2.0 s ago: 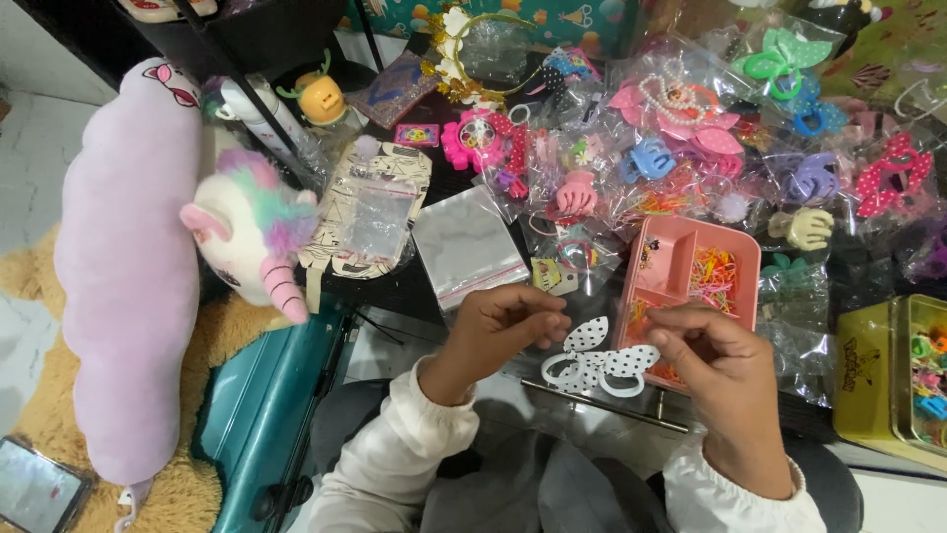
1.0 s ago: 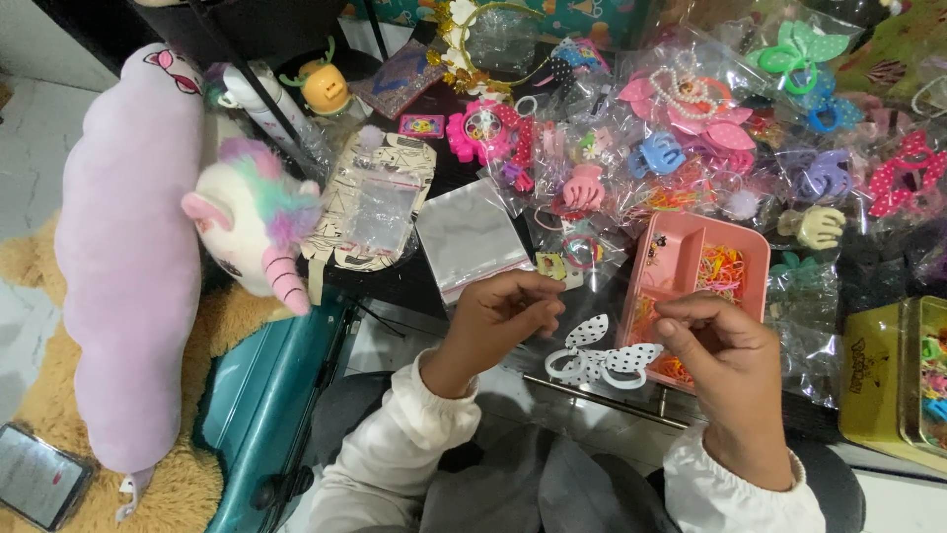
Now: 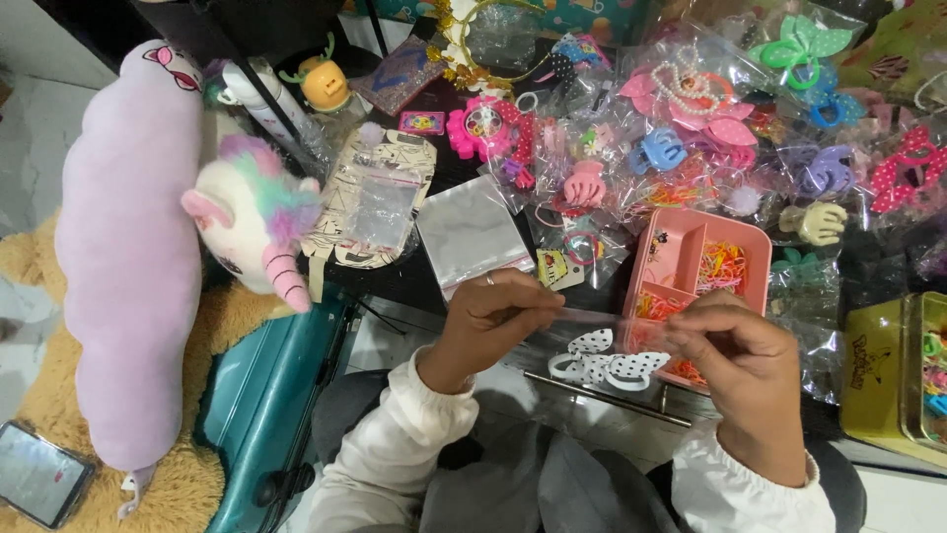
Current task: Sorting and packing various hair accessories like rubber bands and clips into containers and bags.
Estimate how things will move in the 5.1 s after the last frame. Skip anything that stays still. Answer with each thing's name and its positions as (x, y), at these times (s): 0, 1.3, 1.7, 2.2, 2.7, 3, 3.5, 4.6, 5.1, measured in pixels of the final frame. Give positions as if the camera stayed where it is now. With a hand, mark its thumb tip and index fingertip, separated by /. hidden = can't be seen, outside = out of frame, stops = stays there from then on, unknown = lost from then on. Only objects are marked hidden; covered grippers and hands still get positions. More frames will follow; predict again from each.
clear bag with white polka-dot bow hair ties: (604, 354) (597, 360) (597, 360) (602, 362) (613, 350) (603, 356) (594, 352) (591, 357) (587, 343)
left hand: (550, 313)/(558, 299) (541, 304)/(547, 321) (537, 306)/(546, 325) (535, 313)/(551, 326) (552, 325)/(560, 316) (555, 323)/(564, 298) (577, 330)/(588, 323) (584, 341)/(590, 323) (572, 323)/(576, 308)
right hand: (672, 336)/(674, 323) (680, 357)/(666, 359) (681, 356)/(662, 366) (695, 351)/(668, 361) (671, 352)/(686, 352) (664, 351)/(677, 334) (641, 351)/(642, 333) (619, 343)/(621, 335) (625, 336)/(627, 329)

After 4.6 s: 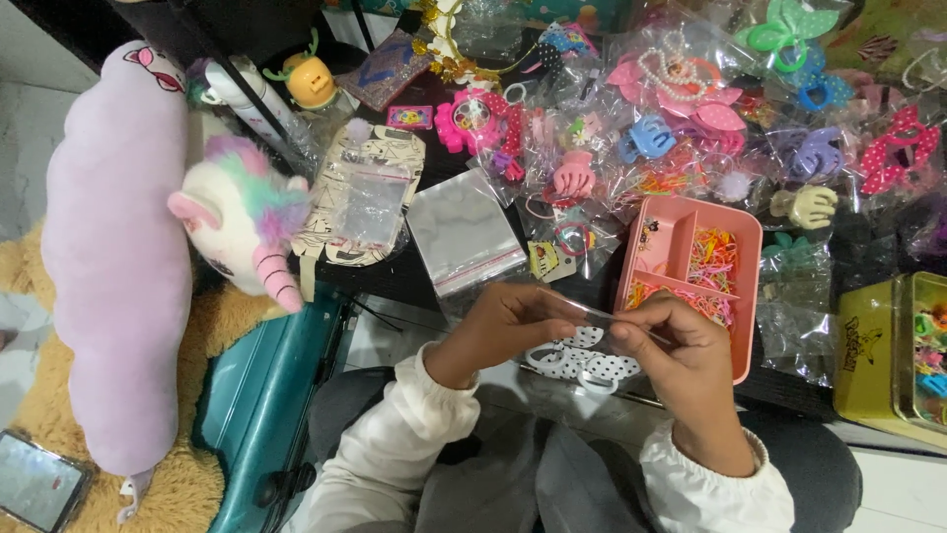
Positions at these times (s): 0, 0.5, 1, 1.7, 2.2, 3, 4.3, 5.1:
clear bag with white polka-dot bow hair ties: (580, 348) (576, 334) (585, 332) (617, 296) (581, 248) (614, 225) (598, 79) (591, 78)
empty clear plastic bag: hidden hidden hidden hidden hidden (542, 281) (542, 281) (523, 284)
left hand: (573, 333)/(578, 315) (561, 315)/(565, 300) (561, 301)/(568, 294) (552, 293)/(560, 272) (540, 263)/(567, 220) (563, 231)/(565, 192) (533, 199)/(519, 146) (533, 195)/(526, 149)
right hand: (608, 333)/(610, 325) (614, 327)/(616, 319) (625, 324)/(628, 319) (673, 313)/(677, 315) (584, 292)/(583, 281) (641, 240)/(663, 205) (602, 108)/(615, 77) (547, 337)/(538, 274)

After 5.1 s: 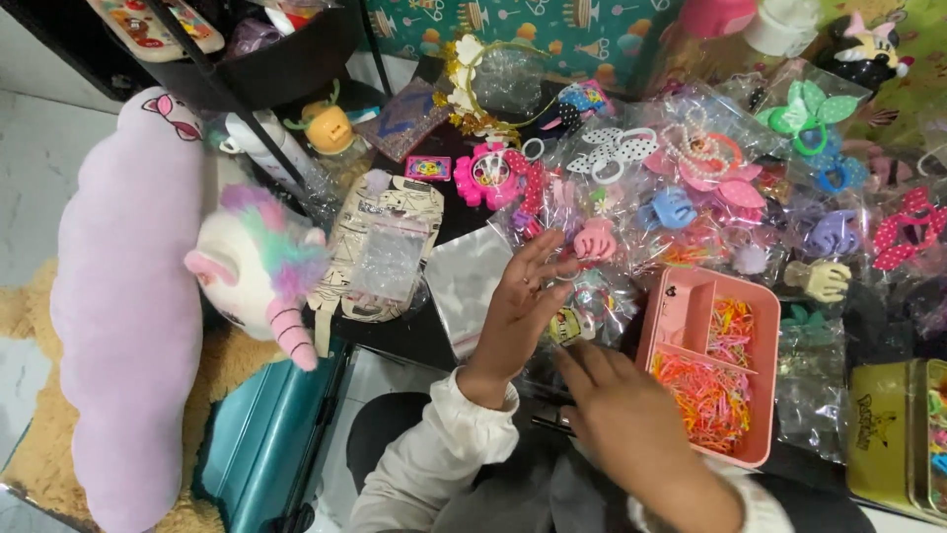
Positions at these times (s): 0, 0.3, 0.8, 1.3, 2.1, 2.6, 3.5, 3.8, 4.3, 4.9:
empty clear plastic bag: (550, 370) (533, 374) (523, 362) (513, 370) (519, 387) (526, 384) (529, 370) (517, 364) (515, 365) (514, 383)
left hand: (564, 284)/(555, 231) (562, 289)/(557, 238) (511, 309)/(514, 258) (512, 338)/(512, 287) (515, 379)/(514, 332) (524, 384)/(516, 332) (515, 335)/(516, 322) (506, 324)/(507, 307) (502, 323)/(500, 300) (501, 352)/(502, 338)
right hand: (567, 409)/(560, 346) (562, 387)/(538, 355) (561, 389)/(559, 388) (541, 403)/(545, 404) (537, 414)/(545, 378) (547, 408)/(556, 377) (537, 389)/(549, 376) (541, 362)/(538, 349) (541, 356)/(538, 361) (546, 376)/(540, 371)

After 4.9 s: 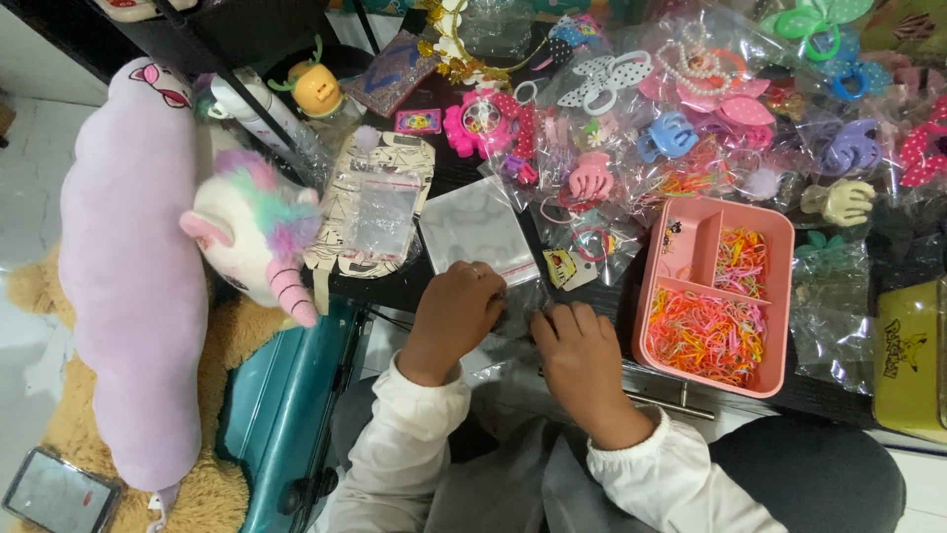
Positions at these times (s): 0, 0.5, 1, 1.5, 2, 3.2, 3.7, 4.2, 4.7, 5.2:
empty clear plastic bag: (511, 332) (525, 320) (528, 314) (520, 324) stops
left hand: (500, 305)/(501, 291) (521, 333)/(506, 334) (547, 354)/(532, 349) (617, 402)/(623, 386) (723, 443)/(750, 416) (793, 386)/(808, 351) (699, 281)/(698, 274) (685, 284)/(687, 267) (717, 331)/(727, 307) (779, 398)/(796, 356)
right hand: (546, 325)/(539, 321) (545, 362)/(544, 351) (559, 380)/(556, 357) (648, 412)/(659, 407) (757, 391)/(781, 372) (795, 372)/(794, 335) (771, 302)/(783, 270) (766, 289)/(776, 263) (793, 308)/(799, 275) (744, 392)/(747, 378)

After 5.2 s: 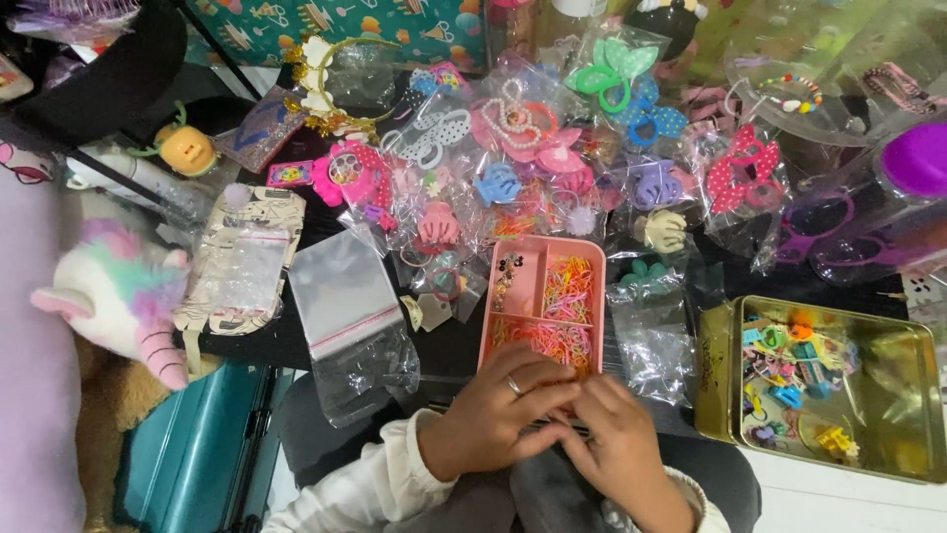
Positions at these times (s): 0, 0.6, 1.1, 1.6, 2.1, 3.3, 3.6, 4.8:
empty clear plastic bag: (656, 349) (652, 333) (649, 314) (654, 327) (590, 363) (546, 362) (548, 367) (551, 396)
left hand: (571, 426)/(572, 389) (557, 390)/(557, 374) (555, 392)/(555, 371) (555, 397)/(556, 375) (552, 397)/(561, 337) (490, 353)/(510, 342) (497, 354)/(514, 341) (546, 392)/(561, 400)
right hand: (552, 420)/(562, 405) (618, 363)/(628, 335) (624, 324)/(629, 323) (670, 337)/(670, 334) (631, 366)/(626, 355) (580, 380)/(591, 356) (598, 379)/(601, 370) (582, 417)/(604, 384)

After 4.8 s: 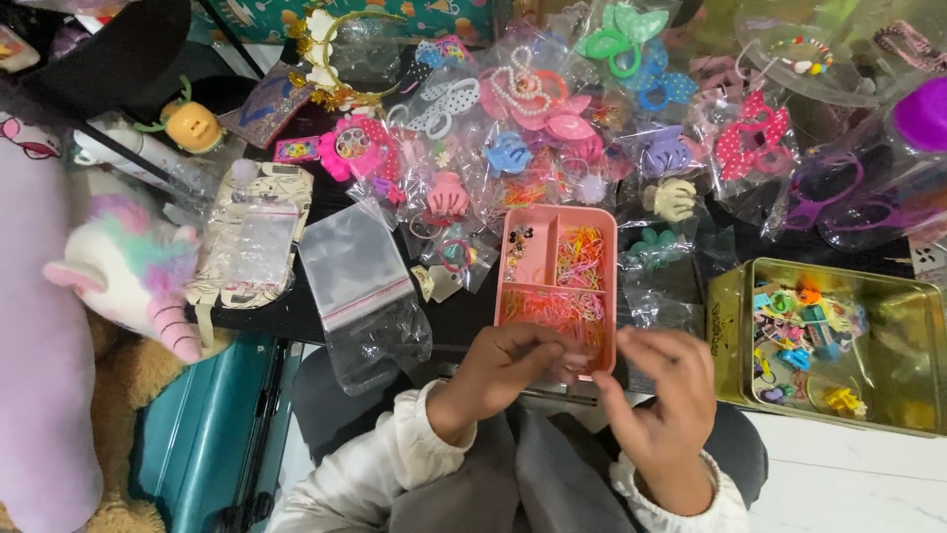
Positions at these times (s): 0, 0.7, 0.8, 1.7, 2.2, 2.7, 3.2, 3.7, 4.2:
empty clear plastic bag: (562, 360) (575, 372) (578, 375) (589, 344) (598, 343) (583, 326) (597, 321) (582, 318) (582, 320)
left hand: (560, 349)/(574, 357) (577, 380)/(581, 380) (574, 377)/(585, 376) (579, 357)/(583, 348) (576, 354)/(581, 345) (559, 334)/(566, 331) (571, 348)/(568, 343) (554, 324)/(560, 322) (540, 315)/(552, 321)
right hand: (596, 371)/(617, 338) (591, 360)/(594, 351) (582, 369)/(609, 359) (594, 376)/(611, 347) (639, 329)/(649, 331) (614, 335)/(622, 335) (638, 313)/(639, 315) (620, 317)/(630, 329) (617, 320)/(625, 335)

